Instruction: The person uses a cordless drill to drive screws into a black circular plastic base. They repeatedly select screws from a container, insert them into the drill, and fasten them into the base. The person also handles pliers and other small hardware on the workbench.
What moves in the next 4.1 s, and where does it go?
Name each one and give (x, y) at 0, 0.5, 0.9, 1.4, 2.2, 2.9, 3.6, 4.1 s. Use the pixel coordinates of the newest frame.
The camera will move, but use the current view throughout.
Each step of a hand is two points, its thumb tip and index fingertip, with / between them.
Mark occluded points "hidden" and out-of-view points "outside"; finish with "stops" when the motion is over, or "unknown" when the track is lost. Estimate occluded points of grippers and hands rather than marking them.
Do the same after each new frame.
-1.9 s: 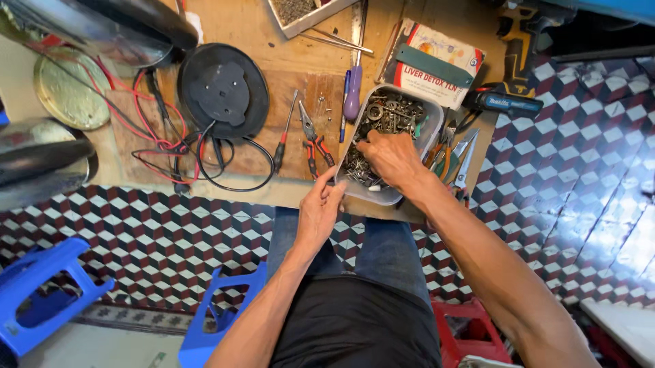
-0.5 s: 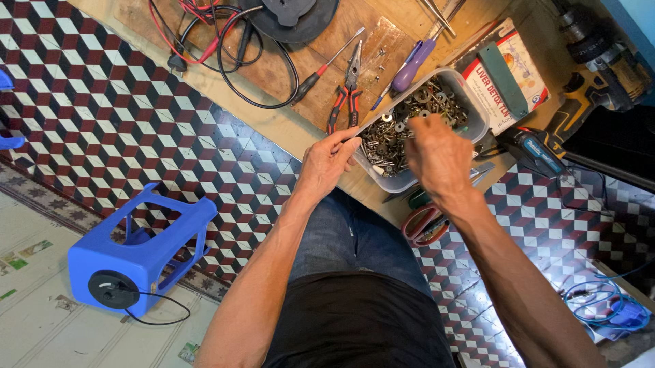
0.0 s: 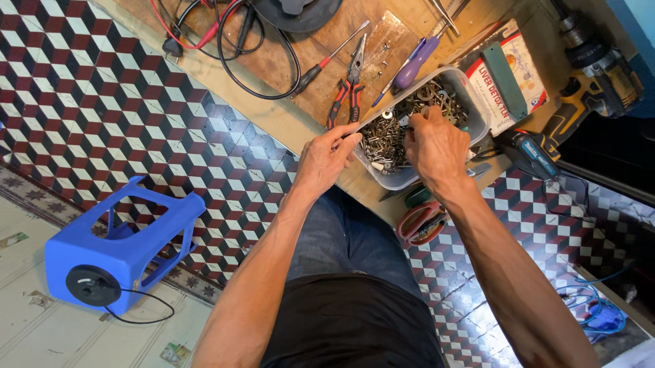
yellow and black cordless drill: (580, 97) (580, 97) (580, 97) (580, 97) (580, 97) (580, 97) (574, 93) (556, 176)
small metal screw: hidden hidden hidden hidden (408, 142) (403, 117) (390, 114) (392, 107)
left hand: (359, 138)/(359, 126) (358, 137)/(358, 127) (359, 138)/(360, 126) (361, 138)/(360, 128) (402, 151)/(401, 131) (396, 118)/(406, 125) (381, 115)/(393, 120) (381, 111)/(388, 112)
right hand: (413, 137)/(417, 132) (412, 143)/(413, 131) (382, 140)/(380, 132) (379, 136)/(385, 132) (419, 145)/(411, 143) (497, 138)/(483, 131) (538, 115)/(550, 112) (518, 192)/(530, 189)

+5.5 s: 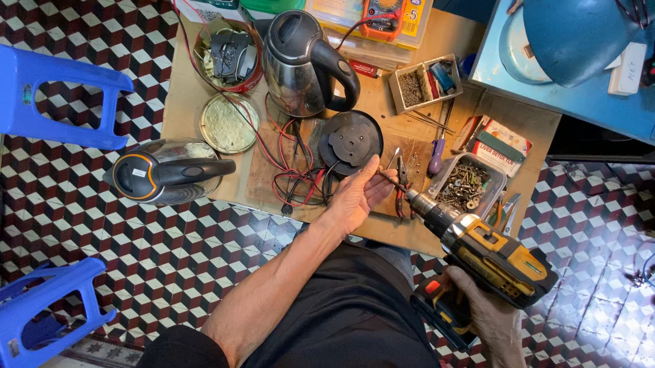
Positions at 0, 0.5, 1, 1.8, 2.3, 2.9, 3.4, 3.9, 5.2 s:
yellow and black cordless drill: (479, 268) (473, 257) (463, 249) (421, 212) (426, 207) (420, 199) (416, 196) (416, 188) (412, 189)
small metal screw: (380, 171) (386, 169) (388, 169) (355, 149) (358, 149) (359, 155) stops
left hand: (372, 161)/(380, 168) (380, 160)/(388, 164) (386, 176)/(397, 167) (334, 153)/(312, 143) (353, 152)/(336, 143) (352, 156)/(334, 151) (352, 157)/(329, 152) (351, 157)/(339, 151) (351, 157)/(343, 153)
right hand: (454, 272)/(457, 269) (450, 257)/(445, 242) (453, 252)/(447, 240) (399, 213)/(401, 214) (402, 215)/(405, 215) (398, 209)/(401, 210) (396, 206)/(399, 208) (393, 200)/(395, 200) (391, 200)/(396, 201)

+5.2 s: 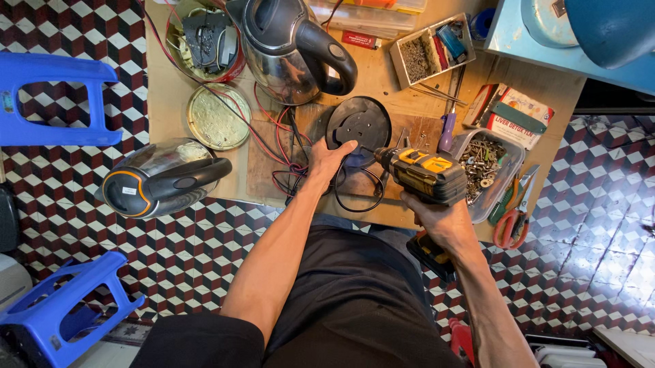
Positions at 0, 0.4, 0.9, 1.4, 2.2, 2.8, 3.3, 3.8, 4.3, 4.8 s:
yellow and black cordless drill: (427, 186) (427, 184) (427, 184) (436, 200) (527, 284) (608, 264) (590, 164) (577, 113) (589, 119) (590, 123)
black circular kettle base: (359, 131) (358, 130) (360, 131) (358, 130) (363, 146) stops
small metal screw: (361, 147) (360, 146) (361, 147) (362, 147) (364, 147) (415, 179) (468, 212) (470, 212) (467, 209) (458, 210)
left hand: (354, 144)/(344, 138) (354, 143)/(342, 136) (356, 144)/(343, 137) (350, 143)/(319, 124) (363, 150)/(361, 146) (412, 181)/(405, 174) (466, 213)/(460, 208) (470, 215)/(464, 210) (467, 213)/(460, 211) (459, 214)/(455, 209)
right hand: (403, 196)/(407, 194) (401, 194)/(410, 185) (400, 191)/(408, 187) (410, 201)/(416, 210) (499, 274)/(503, 261) (609, 250)/(594, 241) (608, 154)/(586, 145) (576, 105)/(557, 110) (572, 156)/(567, 146) (497, 211)/(488, 205)

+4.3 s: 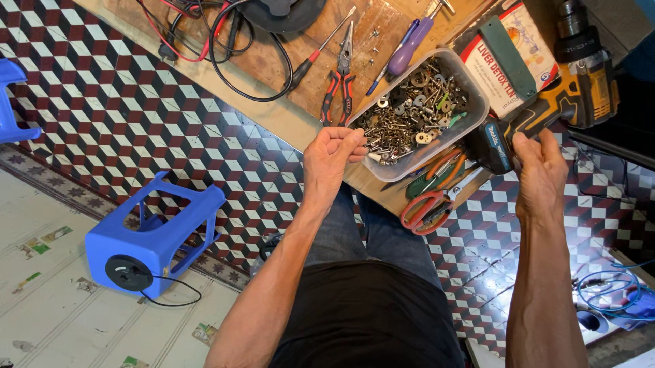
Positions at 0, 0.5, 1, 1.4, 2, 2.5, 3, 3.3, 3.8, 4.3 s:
small metal screw: (361, 132) (350, 128) (342, 124) (339, 123) (343, 122) (342, 123) (345, 123) (347, 121) (374, 130) (389, 141)
left hand: (357, 133)/(356, 133) (344, 128)/(352, 129) (337, 127)/(347, 133) (335, 125)/(345, 132) (339, 125)/(348, 135) (339, 127)/(349, 135) (340, 126)/(351, 135) (341, 125)/(353, 134) (374, 137)/(370, 127) (382, 148)/(387, 138)
right hand: (518, 134)/(522, 126) (396, 152)/(391, 142) (399, 149)/(393, 138) (403, 143)/(395, 128) (399, 144)/(392, 138) (388, 137)/(388, 135) (381, 127)/(380, 120) (381, 121)/(388, 122) (398, 142)/(393, 148) (401, 142)/(395, 152)

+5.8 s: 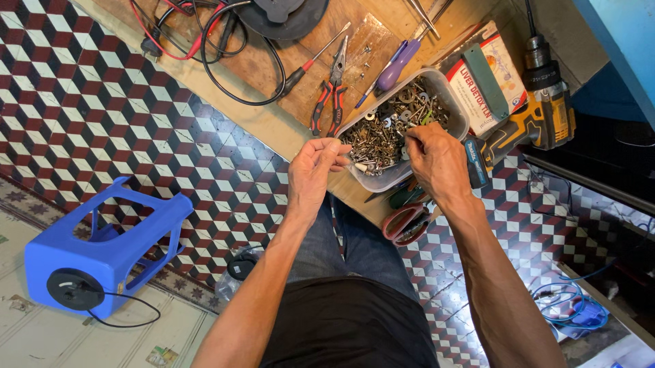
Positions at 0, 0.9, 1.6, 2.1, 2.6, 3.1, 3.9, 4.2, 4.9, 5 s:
small white plastic cap: (360, 167) (360, 167) (361, 163) (401, 113) (415, 90) stops
right hand: (409, 139)/(408, 134) (407, 148)/(404, 139) (366, 169)/(372, 161) (403, 124)/(407, 117) (373, 164)/(374, 148) (382, 140)/(386, 134) (429, 119)/(432, 108) (394, 157)/(391, 150) (374, 156)/(379, 156) (380, 155)/(380, 155)

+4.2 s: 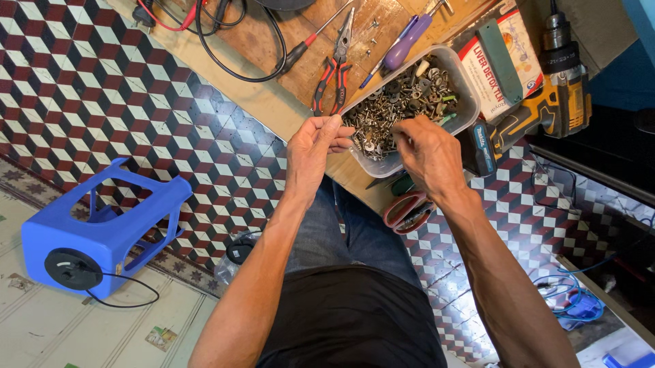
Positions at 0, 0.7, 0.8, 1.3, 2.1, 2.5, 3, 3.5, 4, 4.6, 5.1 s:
right hand: (398, 137)/(395, 130) (377, 138)/(382, 138) (384, 137)/(384, 136) (394, 142)/(395, 143) (380, 149)/(381, 143) (379, 136)/(390, 134) (382, 139)/(382, 135) (361, 133)/(383, 133) (364, 127)/(386, 133) (388, 117)/(403, 121) (372, 135)/(389, 135)

